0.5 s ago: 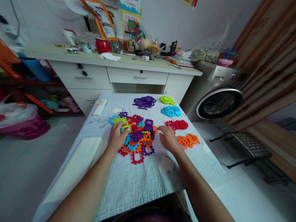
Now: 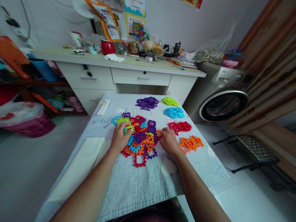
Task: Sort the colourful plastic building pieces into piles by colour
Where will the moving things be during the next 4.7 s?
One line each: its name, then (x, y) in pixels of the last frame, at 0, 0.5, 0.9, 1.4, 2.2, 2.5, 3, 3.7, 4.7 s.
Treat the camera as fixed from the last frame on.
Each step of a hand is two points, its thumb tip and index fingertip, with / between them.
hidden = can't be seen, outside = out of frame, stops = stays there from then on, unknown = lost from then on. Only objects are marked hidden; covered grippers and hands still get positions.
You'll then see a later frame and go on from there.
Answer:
orange square frame piece: (159, 134) (164, 130) (190, 136) (198, 142) (197, 141) (197, 141) hidden hidden hidden
small purple plastic piece: hidden hidden hidden hidden hidden (156, 138) (159, 141) (160, 136) (147, 105)
right hand: (162, 138)/(159, 136) (167, 135)/(165, 126) (193, 140)/(193, 129) (201, 148)/(197, 134) (170, 143)/(166, 137) (158, 143)/(154, 135) (163, 137)/(160, 139) (167, 136)/(164, 137) (148, 103)/(149, 101)

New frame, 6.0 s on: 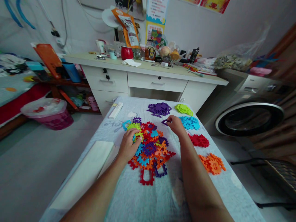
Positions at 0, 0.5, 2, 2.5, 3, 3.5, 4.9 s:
purple square piece: (166, 122) (163, 127) (163, 112) stops
purple toothed piece: (163, 141) (163, 141) (163, 141) (163, 141) (164, 140) (166, 120) (164, 109)
right hand: (168, 124)/(167, 123) (168, 131)/(164, 127) (165, 115)/(165, 111) (161, 136)/(160, 133) (161, 140)/(161, 133) (163, 124)/(163, 121) (164, 105)/(166, 104)

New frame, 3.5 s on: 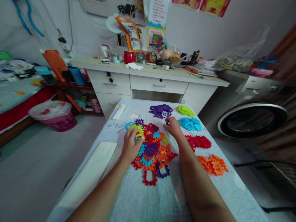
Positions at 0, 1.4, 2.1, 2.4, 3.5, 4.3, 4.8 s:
purple toothed piece: (167, 121) (166, 111) hidden hidden hidden hidden hidden
purple lattice square piece: (139, 122) (139, 122) (139, 122) (139, 121) (158, 130) (161, 124) (159, 109)
left hand: (141, 136)/(140, 132) (143, 138)/(142, 133) (141, 137)/(140, 131) (138, 134)/(133, 126) (142, 137)/(140, 131) stops
right hand: (165, 125)/(165, 122) (166, 106)/(167, 106) (149, 115)/(147, 114) (139, 124)/(138, 121) (160, 136)/(157, 133) (160, 130)/(158, 120) (159, 112)/(161, 107)

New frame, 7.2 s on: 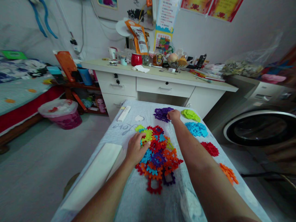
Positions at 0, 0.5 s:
right hand: (166, 112)/(167, 112) (164, 122)/(164, 121)

